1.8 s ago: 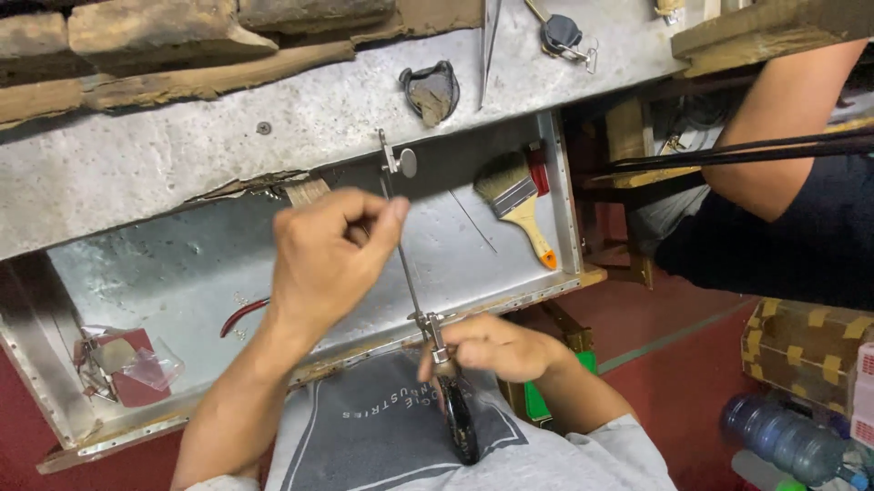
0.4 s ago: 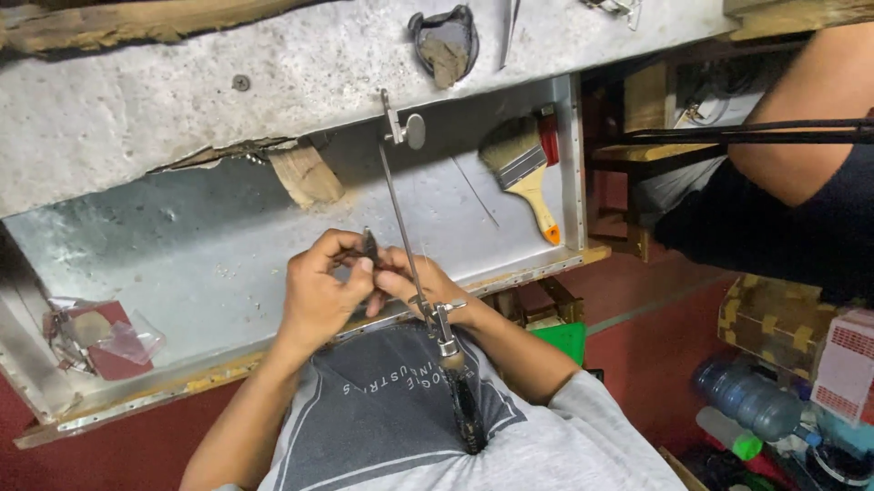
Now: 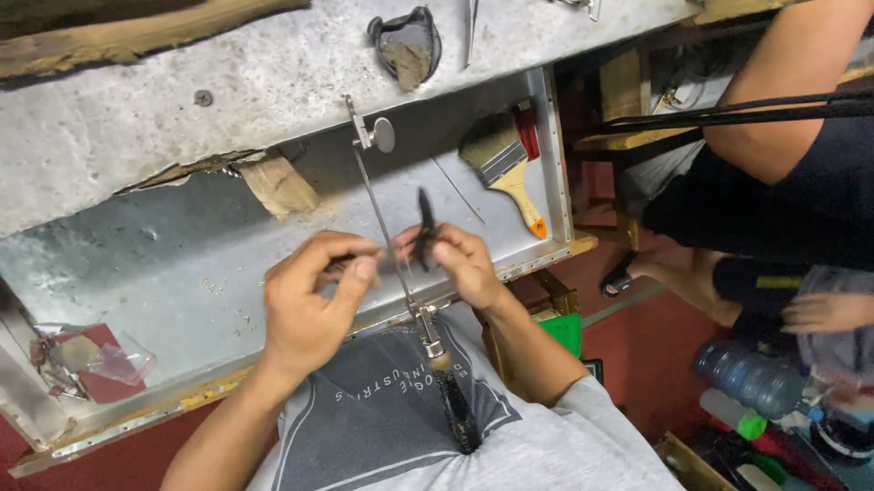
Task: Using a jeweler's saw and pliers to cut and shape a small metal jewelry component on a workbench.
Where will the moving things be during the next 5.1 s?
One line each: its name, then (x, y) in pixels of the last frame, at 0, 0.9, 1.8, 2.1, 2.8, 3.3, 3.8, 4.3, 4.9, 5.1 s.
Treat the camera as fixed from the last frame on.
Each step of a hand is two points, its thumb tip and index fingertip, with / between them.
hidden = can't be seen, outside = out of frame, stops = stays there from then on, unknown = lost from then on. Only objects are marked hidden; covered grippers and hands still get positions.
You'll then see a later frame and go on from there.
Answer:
jeweler's saw: (408, 293) (406, 282) (401, 281) (402, 280) (402, 281) (398, 268) stops
red and black handled pliers: (426, 232) (419, 179) (417, 158) (446, 153) (424, 166) (436, 157) (441, 120) (423, 106) (415, 139) (408, 151)
left hand: (368, 256)/(374, 247) (401, 198)/(419, 228) (397, 198)/(418, 227) (397, 198)/(420, 227) (395, 198)/(418, 227) (396, 196)/(419, 225) (394, 200)/(420, 226) (393, 199)/(421, 224) (395, 198)/(419, 223) (385, 202)/(414, 222)
right hand: (437, 243)/(430, 262) (435, 195)/(438, 230) (414, 173)/(431, 181) (454, 178)/(446, 197) (431, 194)/(428, 206) (438, 177)/(447, 180) (459, 161)/(496, 142) (438, 148)/(469, 122) (432, 156)/(459, 175) (420, 159)/(437, 193)

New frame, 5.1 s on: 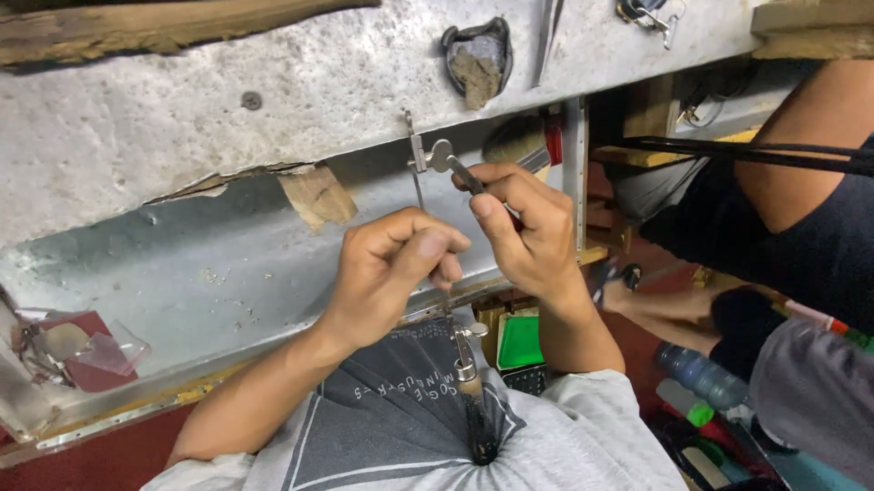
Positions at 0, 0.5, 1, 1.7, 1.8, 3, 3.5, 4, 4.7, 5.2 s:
jeweler's saw: (447, 300) (443, 308) (443, 308) (441, 302) (440, 301) (443, 300) (442, 301) (441, 281) (435, 293) (437, 290)
red and black handled pliers: (478, 187) (486, 185) (481, 176) (487, 157) (500, 154) (499, 167) (466, 225) (491, 184) (482, 200) (499, 200)
left hand: (442, 233)/(464, 252) (439, 254)/(454, 266) (445, 247)/(457, 267) (433, 223)/(452, 244) (432, 223)/(451, 244) (429, 221)/(451, 241) (429, 221)/(445, 246) (438, 313)/(437, 323) (485, 405)/(488, 409) (488, 406)/(491, 410)
right hand: (479, 189)/(487, 220) (474, 189)/(485, 207) (470, 186)/(485, 195) (479, 175)/(495, 168) (507, 177)/(502, 156) (443, 152)/(481, 201) (435, 171)/(469, 208) (496, 197)/(493, 218) (474, 211)/(493, 222) (490, 209)/(537, 225)

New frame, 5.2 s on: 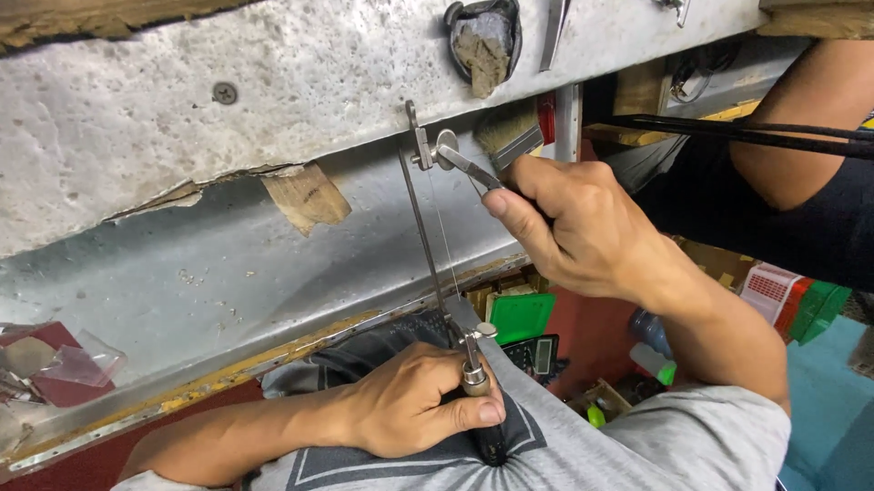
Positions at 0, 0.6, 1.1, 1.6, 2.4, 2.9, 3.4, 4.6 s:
jeweler's saw: (437, 286) (443, 295) (488, 310) (620, 288) (567, 250) (575, 250) (563, 256) (609, 244)
red and black handled pliers: (492, 184) (485, 166) (466, 187) (466, 187) (466, 187) (466, 187) (466, 187) (477, 185)
left hand: (498, 408)/(499, 408) (421, 332)/(414, 295) (502, 274)/(471, 192) outside (379, 358)/(402, 364) (256, 251)/(258, 261) (445, 282)/(454, 281) (436, 208)/(437, 204)
right hand: (496, 202)/(545, 217) (495, 197)/(510, 193) (529, 326)/(488, 331) (536, 299)/(537, 293) (505, 250)/(507, 224) (485, 211)/(493, 187) (449, 279)/(452, 268) (502, 223)/(501, 211)

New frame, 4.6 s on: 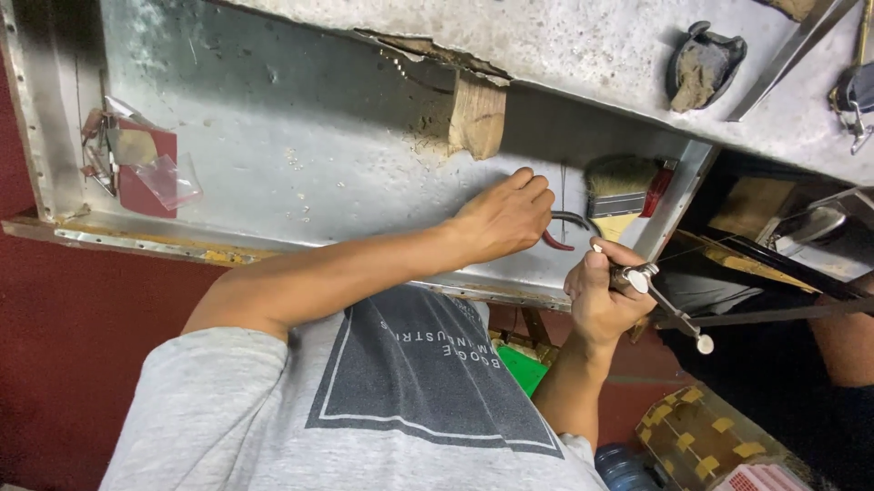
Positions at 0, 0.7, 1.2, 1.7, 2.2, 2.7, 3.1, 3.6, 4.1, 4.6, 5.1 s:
jeweler's saw: (696, 314) (675, 298) (698, 278) (680, 284) (672, 267) (671, 265) (550, 209) (490, 167) (485, 187) (500, 168) (508, 181)
red and black handled pliers: (560, 224) (458, 220) (427, 251) (454, 236) (444, 244) (445, 238) hidden hidden hidden hidden hidden
small metal jewelry piece: (597, 248) (564, 235) (511, 237) (493, 223) (484, 231) (483, 220) (461, 152) stops
left hand: (528, 216)/(530, 212) (475, 225)/(489, 222) (421, 265)/(470, 211) (427, 250)/(474, 207) (402, 254)/(460, 213) (415, 251)/(457, 206) (398, 213)/(442, 149) (382, 212)/(440, 148) (392, 202)/(434, 142) (383, 206)/(434, 148) (383, 209)/(436, 146)
right hand: (593, 252)/(595, 241) (559, 239)/(560, 230) (510, 238)/(509, 229) (490, 229)/(497, 217) (484, 234)/(485, 222) (480, 223)/(489, 207) (473, 193)/(468, 195) (451, 182)/(459, 166) (465, 204)/(460, 206) (455, 183)/(460, 184) (464, 177)/(467, 195)

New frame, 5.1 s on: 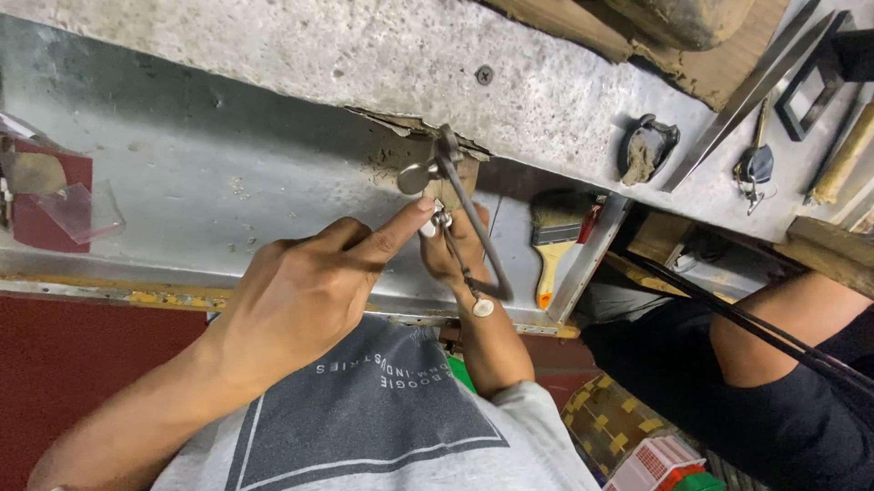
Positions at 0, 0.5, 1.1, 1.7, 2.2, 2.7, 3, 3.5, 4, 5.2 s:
jeweler's saw: (471, 218) (442, 227) (449, 240) (437, 228) (412, 220) (423, 228) (435, 211) (419, 210) (436, 240) (436, 238)
left hand: (359, 260)/(420, 205) (362, 256)/(419, 205) (369, 253)/(421, 206) (365, 253)/(424, 207) (360, 257)/(421, 206) (362, 258)/(418, 207) (369, 254)/(423, 211) (363, 256)/(421, 206) (369, 258)/(408, 209) (385, 251)/(418, 201)
right hand: (429, 212)/(430, 227) (431, 209)/(425, 227) (432, 240)/(425, 243) (437, 223)/(429, 223) (437, 214)/(439, 226) (432, 216)/(441, 236) (435, 213)/(432, 229) (428, 207)/(439, 230) (432, 227)/(446, 257) (429, 234)/(436, 255)

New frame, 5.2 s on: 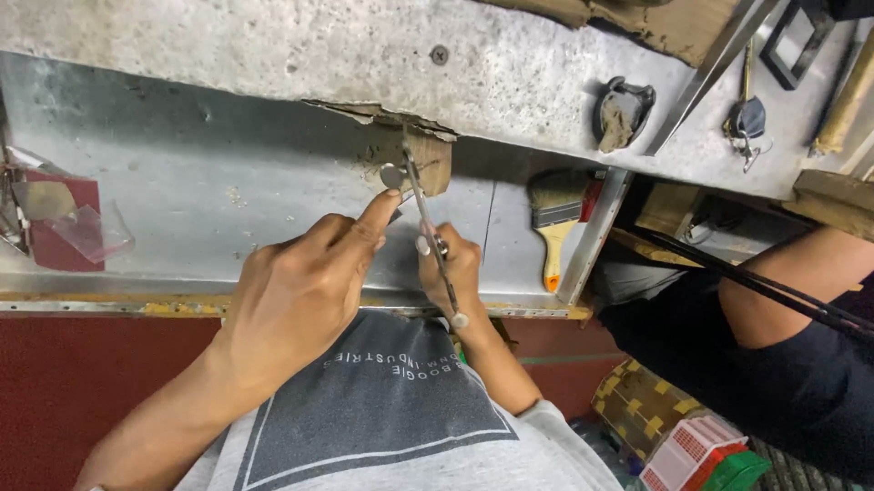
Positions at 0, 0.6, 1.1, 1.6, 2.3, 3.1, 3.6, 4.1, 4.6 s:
jeweler's saw: (427, 232) (408, 213) (427, 207) (644, 240) (631, 245) (596, 267) (618, 312) (605, 300) (531, 232)
red and black handled pliers: (396, 210) (392, 218) (389, 224) (385, 233) (384, 236) (399, 284) (394, 263) (398, 253) hidden
small metal jewelry piece: (414, 192) (415, 199) (415, 204) (408, 220) (406, 221) (428, 274) (425, 254) (425, 241) (406, 192)
left hand: (365, 247)/(389, 195) (362, 251)/(388, 199) (359, 251)/(391, 203) (353, 262)/(386, 218) (355, 264)/(385, 219) (358, 317)/(402, 266) (351, 300)/(394, 243) (358, 291)/(396, 232) (351, 260)/(384, 189)
right hand: (420, 229)/(430, 249) (417, 217)/(424, 229) (411, 222)/(409, 223) (563, 250)/(521, 243) (549, 254)/(512, 254) (439, 276)/(437, 254) (423, 256)/(437, 251) (422, 245)/(435, 240) (436, 233)/(427, 222)

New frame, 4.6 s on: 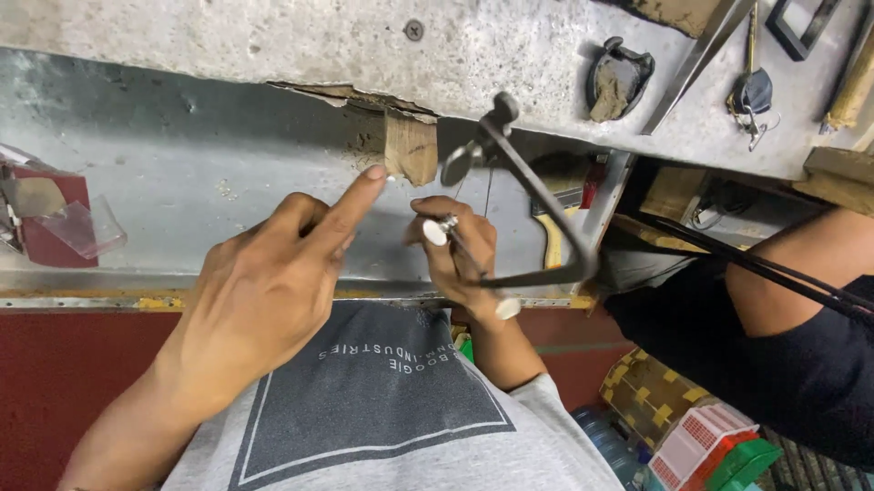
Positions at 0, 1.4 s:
jeweler's saw: (526, 218) (403, 200)

